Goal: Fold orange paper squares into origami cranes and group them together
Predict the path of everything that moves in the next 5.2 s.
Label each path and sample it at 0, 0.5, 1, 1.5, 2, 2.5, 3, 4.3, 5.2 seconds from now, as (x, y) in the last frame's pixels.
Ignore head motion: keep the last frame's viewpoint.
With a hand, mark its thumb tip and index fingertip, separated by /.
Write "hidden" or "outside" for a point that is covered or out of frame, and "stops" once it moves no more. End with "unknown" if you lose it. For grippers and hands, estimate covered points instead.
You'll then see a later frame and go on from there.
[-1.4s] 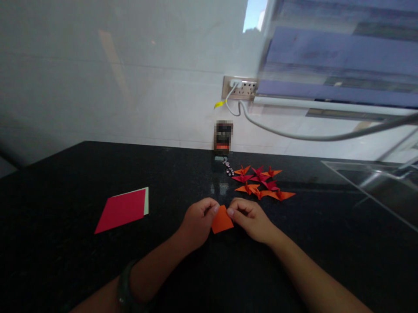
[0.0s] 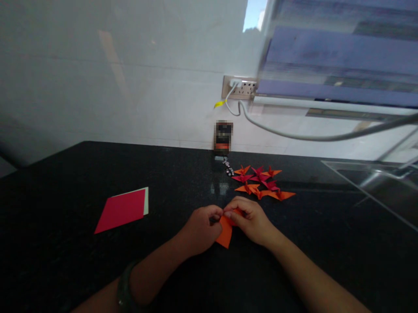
folded orange paper square: (225, 231) (225, 220) (225, 219) (221, 222) (214, 222) stops
left hand: (221, 224)/(228, 221) (222, 212)/(225, 217) (222, 213)/(225, 216) (221, 211)/(224, 214) (219, 208)/(223, 210) (218, 204)/(221, 209) (220, 207)/(220, 211) (219, 205)/(219, 209) (218, 203)/(219, 210)
right hand: (227, 212)/(223, 215) (227, 210)/(228, 206) (229, 207)/(226, 205) (230, 209)/(222, 206) (226, 222)/(215, 210) (225, 223)/(213, 209) (227, 209)/(224, 207) (225, 210)/(214, 205) (226, 214)/(214, 207)

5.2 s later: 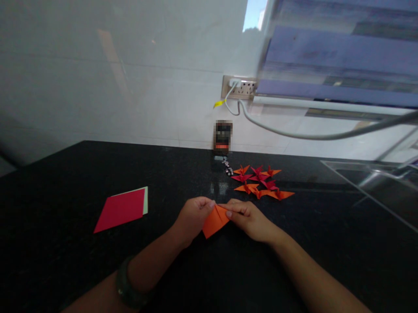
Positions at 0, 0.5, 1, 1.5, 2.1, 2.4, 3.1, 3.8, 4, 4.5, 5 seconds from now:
folded orange paper square: (216, 221) (215, 222) (215, 223) (215, 224) (216, 232) (215, 232) (216, 233) (216, 234) (216, 234) (217, 233) (216, 229)
left hand: (218, 202)/(219, 209) (216, 204)/(218, 210) (217, 205)/(218, 211) (218, 204)/(218, 212) (224, 213)/(218, 225) (224, 210)/(215, 226) (224, 210)/(216, 227) (222, 214)/(217, 227) (221, 215)/(217, 228) (220, 217)/(218, 228) (219, 214)/(217, 222)
right hand: (225, 213)/(213, 206) (227, 215)/(214, 208) (228, 217)/(214, 211) (227, 218)/(214, 214) (230, 222)/(218, 226) (230, 222)/(218, 228) (228, 223)/(217, 227) (228, 224)/(213, 221) stops

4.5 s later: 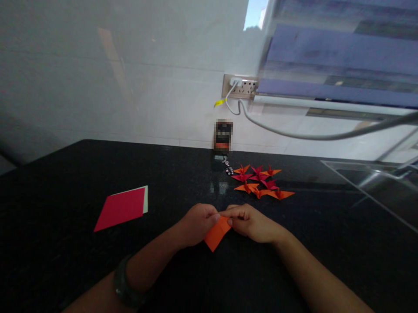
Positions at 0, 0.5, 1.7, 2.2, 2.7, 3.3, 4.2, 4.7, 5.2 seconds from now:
folded orange paper square: (217, 232) (216, 228) (219, 212) (233, 198) (220, 202) (221, 212) (211, 214) (208, 218) (221, 222)
left hand: (220, 216)/(217, 227) (218, 213)/(217, 221) (215, 199)/(214, 206) (216, 194)/(214, 205) (221, 200)/(218, 204) (221, 204)/(224, 207) (216, 202)/(218, 207) (218, 202)/(215, 208) (221, 209)/(221, 211)
right hand: (229, 222)/(214, 219) (228, 221)/(215, 219) (228, 209)/(227, 207) (237, 197)/(232, 198) (231, 201)/(230, 189) (226, 206)/(220, 200) (226, 220)/(213, 211) (222, 224)/(209, 214) (220, 215)/(223, 222)

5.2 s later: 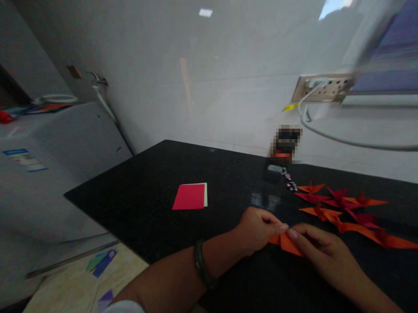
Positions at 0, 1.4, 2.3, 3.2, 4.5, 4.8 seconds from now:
folded orange paper square: (287, 243) (300, 230) (295, 228) (301, 224) (297, 233) (299, 231)
left hand: (289, 227)/(286, 230) (295, 224)/(291, 230) (289, 213)/(293, 228) (291, 217)/(288, 226) (290, 220)/(284, 226) (297, 231)/(290, 233)
right hand: (288, 234)/(289, 243) (303, 226)/(306, 238) (307, 231)/(301, 232) (306, 231)/(304, 227) (305, 218)/(296, 224) (299, 235)/(298, 230)

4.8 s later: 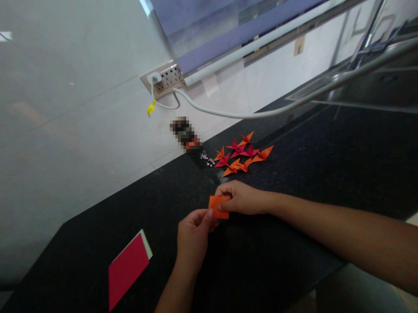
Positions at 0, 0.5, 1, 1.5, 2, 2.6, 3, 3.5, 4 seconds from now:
folded orange paper square: (218, 207) (225, 213) (223, 210) (210, 202) (206, 203) (210, 210) stops
left hand: (215, 210)/(216, 213) (220, 216)/(221, 220) (219, 213)/(220, 217) (219, 213)/(219, 219) (216, 212)/(216, 215) (210, 207)/(212, 203) stops
right hand: (219, 210)/(217, 207) (216, 215)/(219, 212) (215, 188)/(218, 202) (214, 213)/(218, 213) (216, 198)/(221, 202) (216, 207)/(220, 203) (216, 204)/(218, 196) (217, 202)/(216, 196) (216, 203)/(217, 199)

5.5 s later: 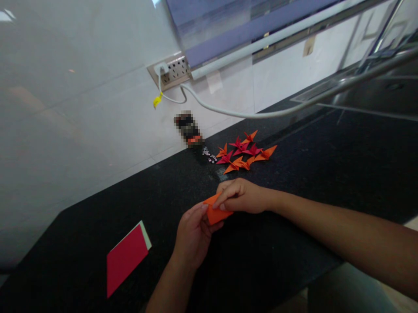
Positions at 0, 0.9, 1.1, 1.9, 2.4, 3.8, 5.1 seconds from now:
folded orange paper square: (217, 211) (219, 214) (214, 212) (214, 207) (217, 204) (208, 203) (212, 197)
left hand: (209, 204)/(215, 201) (213, 203)/(221, 203) (213, 203)/(218, 203) (209, 202)/(213, 201) (204, 199)/(216, 205) (209, 202)/(211, 203) (217, 203)/(223, 209)
right hand: (222, 207)/(212, 211) (222, 206)/(216, 213) (216, 211)/(221, 206) (218, 201)/(224, 206) (219, 195)/(225, 203) (222, 213)/(212, 202) (217, 196)/(221, 201)

